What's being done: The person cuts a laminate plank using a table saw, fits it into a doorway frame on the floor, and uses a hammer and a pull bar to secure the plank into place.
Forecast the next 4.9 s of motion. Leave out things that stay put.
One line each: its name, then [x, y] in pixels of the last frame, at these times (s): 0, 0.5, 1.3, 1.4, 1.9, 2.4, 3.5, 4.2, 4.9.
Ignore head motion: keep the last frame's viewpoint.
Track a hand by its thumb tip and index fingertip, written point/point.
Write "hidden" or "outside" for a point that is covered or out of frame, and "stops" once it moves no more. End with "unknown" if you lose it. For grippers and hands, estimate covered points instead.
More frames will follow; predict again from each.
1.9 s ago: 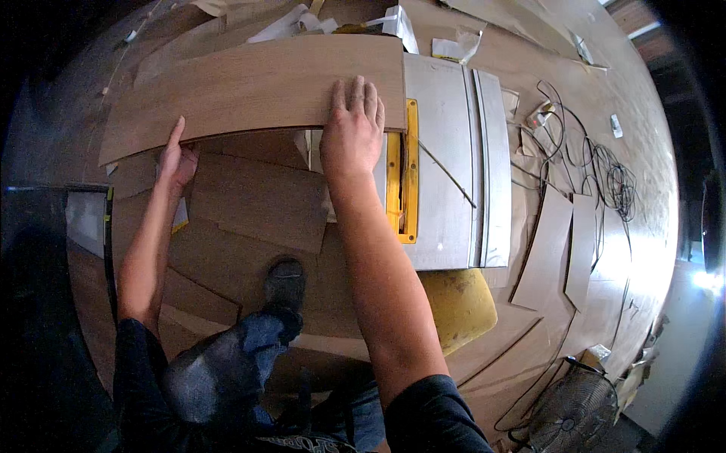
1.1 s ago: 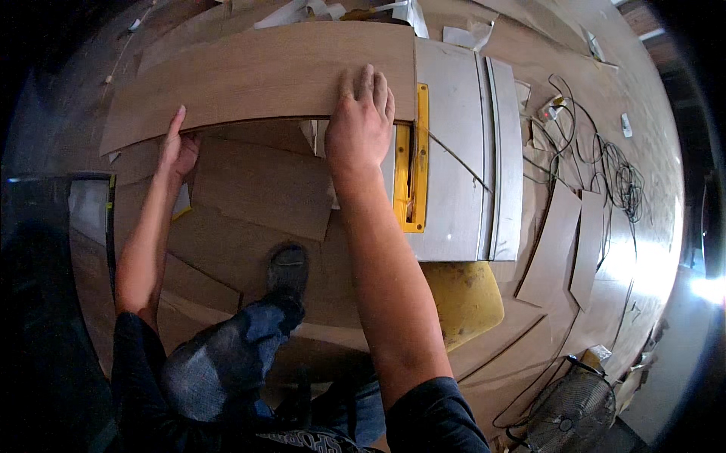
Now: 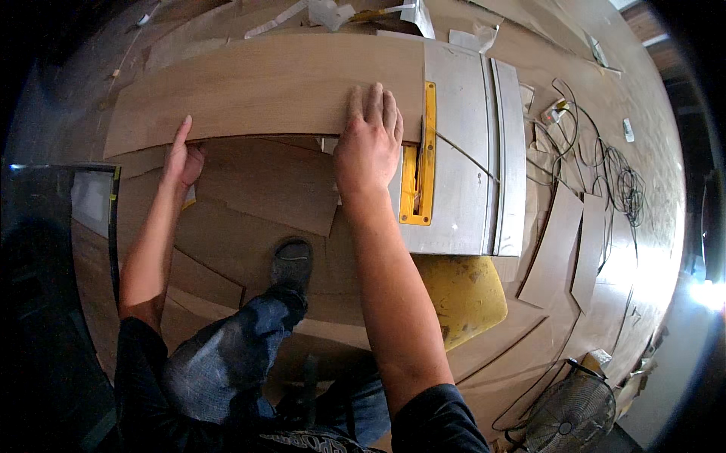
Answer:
light brown laminate plank: [265, 87] [261, 99] [259, 123] [257, 126] [271, 141] [266, 151] [275, 181] [252, 225] [109, 260]
left hand: [187, 118]/[193, 118] [182, 130]/[189, 132] [181, 155]/[192, 153] [174, 160]/[187, 155] [181, 172]/[191, 169] [171, 184]/[182, 178] [174, 207]/[190, 195] [154, 220]/[171, 209] [126, 291]/[124, 271]
right hand: [355, 121]/[363, 89] [356, 138]/[358, 104] [349, 170]/[357, 133] [344, 174]/[351, 136] [353, 193]/[362, 157] [342, 204]/[352, 167] [341, 265]/[349, 226] [465, 43]/[479, 59] [597, 351]/[643, 339]

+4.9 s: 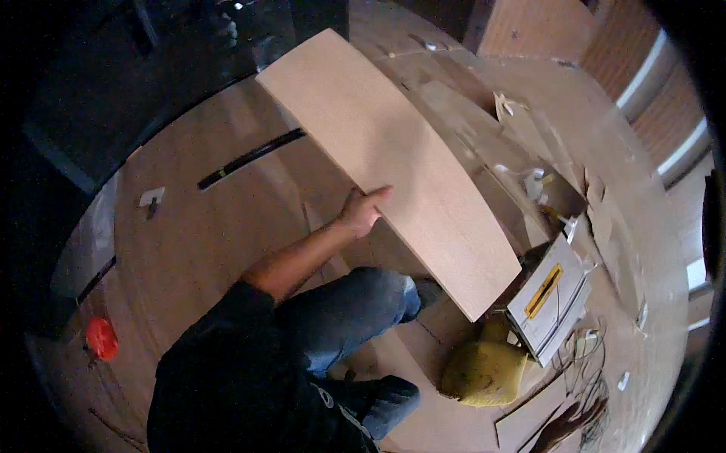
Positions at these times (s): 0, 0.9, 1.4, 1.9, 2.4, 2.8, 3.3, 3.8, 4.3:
light brown laminate plank: [403, 168] [244, 133] [350, 143] [336, 212] [330, 145] [299, 110] [311, 104] stops
left hand: [388, 191]/[392, 182] [242, 134]/[247, 128] [146, 273]/[147, 268] [146, 130]/[150, 127] [182, 214]/[186, 218] [214, 137]/[217, 139] [270, 102]/[268, 96] stops
right hand: [578, 400]/[602, 398] [289, 131]/[302, 133] [370, 116]/[400, 137] [361, 215]/[370, 234] [350, 132]/[366, 143] [316, 101]/[323, 117] [327, 96]/[329, 106] stops

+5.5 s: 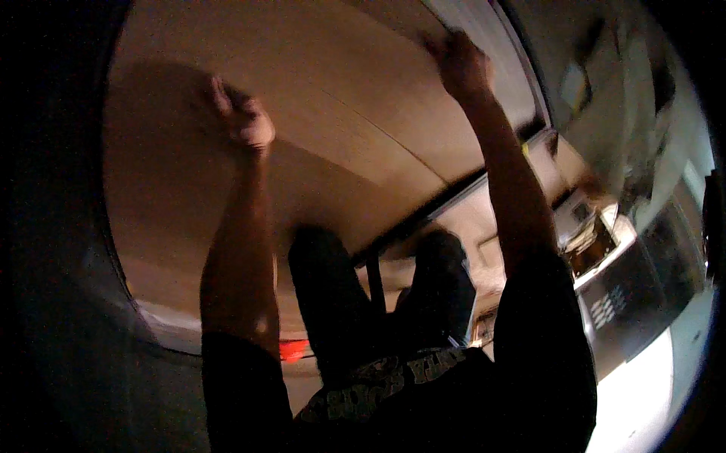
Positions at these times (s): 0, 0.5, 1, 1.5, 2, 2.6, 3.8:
light brown laminate plank: [391, 68] [404, 113] [403, 109] [390, 104] [388, 103] [384, 102] [389, 109]
left hand: [243, 93]/[220, 78] [218, 107]/[196, 94] [225, 108]/[203, 95] [232, 108]/[205, 96] [231, 111]/[202, 100] [227, 107]/[205, 96] [225, 109]/[199, 96]
right hand: [424, 50]/[442, 39] [408, 53]/[430, 39] [417, 59]/[436, 44] [419, 62]/[439, 50] [422, 62]/[440, 55] [426, 64]/[443, 51] [429, 59]/[441, 55]

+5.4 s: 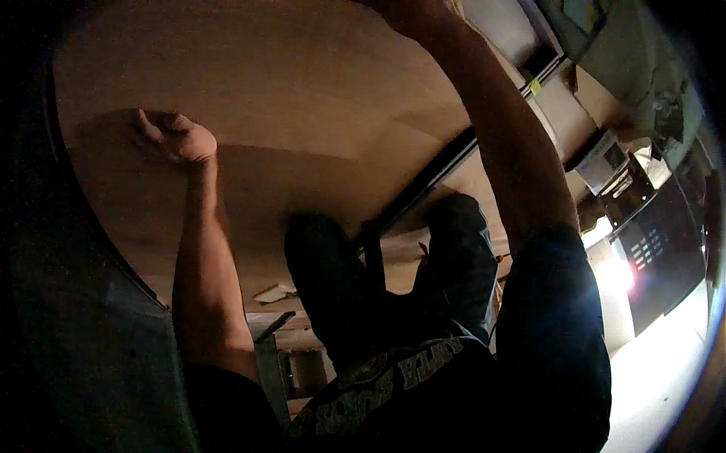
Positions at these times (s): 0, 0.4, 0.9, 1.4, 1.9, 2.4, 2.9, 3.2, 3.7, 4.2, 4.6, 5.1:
light brown laminate plank: [335, 48] [348, 44] [164, 32] [189, 13] [189, 14] [192, 20] [320, 194] stops
left hand: [170, 114]/[142, 108] [169, 113]/[144, 108] [194, 111]/[162, 108] [204, 105]/[170, 103] [220, 103]/[178, 100] [215, 110]/[178, 106] [207, 114]/[176, 111] [207, 124]/[179, 120] [204, 105]/[169, 104] [222, 141]/[228, 116] [188, 211]/[189, 199] [196, 246]/[195, 234]
right hand: outside outside outside outside outside [336, 132]/[329, 97] [345, 142]/[339, 112] [335, 147]/[324, 122] [349, 146]/[340, 124] [360, 359]/[363, 354] [300, 310]/[304, 303] [333, 297]/[338, 289]

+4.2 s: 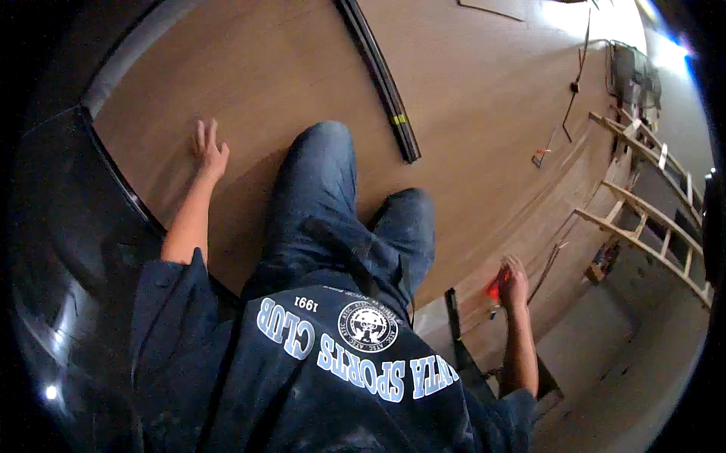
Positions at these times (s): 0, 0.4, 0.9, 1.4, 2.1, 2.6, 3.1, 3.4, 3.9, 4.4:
left hand: [214, 143]/[204, 125] [242, 224]/[239, 216] [268, 253]/[264, 246] [277, 252]/[273, 245] [226, 227]/[223, 220] [205, 217]/[200, 207] [243, 251]/[238, 243] [207, 217]/[205, 210] [137, 81]/[133, 74] [132, 70]/[117, 68]
right hand: [497, 263]/[497, 254] [409, 262]/[411, 253] [421, 216]/[424, 207] [426, 211]/[429, 202] [399, 257]/[398, 253] [352, 247]/[354, 247] [416, 220]/[418, 219] [457, 174]/[458, 172] [380, 14]/[383, 15] outside

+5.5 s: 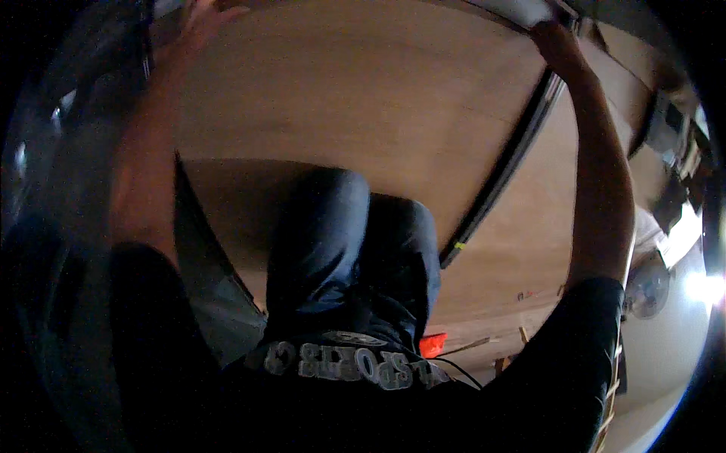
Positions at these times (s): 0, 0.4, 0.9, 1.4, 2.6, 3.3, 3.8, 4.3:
left hand: [235, 18]/outside outside [256, 77]/[243, 56] [265, 60]/[252, 37] [267, 72]/[252, 49] [246, 79]/[234, 58] [234, 85]/[226, 62] [243, 90]/[232, 67]
right hand: [535, 36]/[534, 32] [540, 39]/[542, 41] [528, 46]/[537, 43] outside [343, 84]/[350, 54] [366, 162]/[386, 134] [304, 33]/[300, 3] [522, 11]/[547, 4]

